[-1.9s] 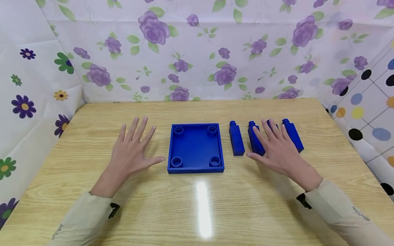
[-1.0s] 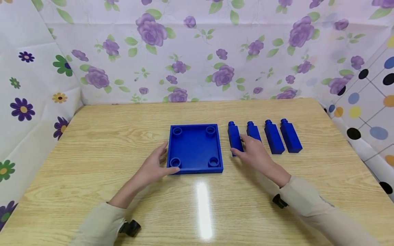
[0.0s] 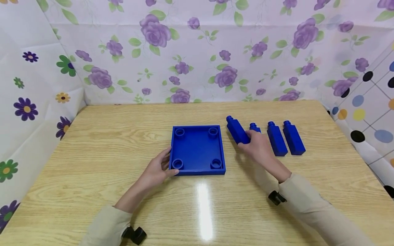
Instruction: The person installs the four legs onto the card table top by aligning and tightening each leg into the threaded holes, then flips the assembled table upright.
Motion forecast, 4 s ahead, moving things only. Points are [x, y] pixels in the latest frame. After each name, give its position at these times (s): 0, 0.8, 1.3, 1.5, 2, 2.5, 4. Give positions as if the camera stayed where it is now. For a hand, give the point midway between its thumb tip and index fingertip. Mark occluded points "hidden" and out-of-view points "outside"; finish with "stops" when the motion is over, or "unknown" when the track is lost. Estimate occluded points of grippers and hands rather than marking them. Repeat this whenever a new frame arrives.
blue table leg: [238, 131] [218, 116] [196, 112] [187, 114] [179, 119] stops
right hand: [239, 138] [224, 110] [193, 102] [183, 103] [172, 111] [171, 111] [173, 116]

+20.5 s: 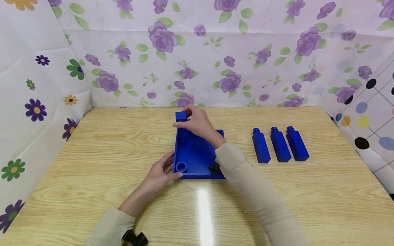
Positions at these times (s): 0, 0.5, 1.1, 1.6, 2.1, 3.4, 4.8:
blue table leg: [260, 146] [260, 146] [260, 146] [260, 146] [260, 146] [261, 144] [248, 125]
right hand: [176, 119] [177, 120] [177, 119] [179, 119] [219, 131] [256, 152] [255, 120]

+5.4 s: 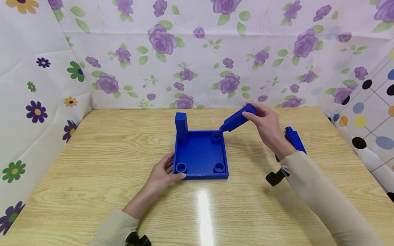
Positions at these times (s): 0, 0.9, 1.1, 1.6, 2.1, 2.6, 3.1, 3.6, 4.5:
blue table leg: [238, 118] [218, 123] [217, 125] stops
right hand: [241, 108] [213, 113] [211, 115] [212, 116] [214, 116] [214, 119] [212, 113] [213, 115] [212, 116]

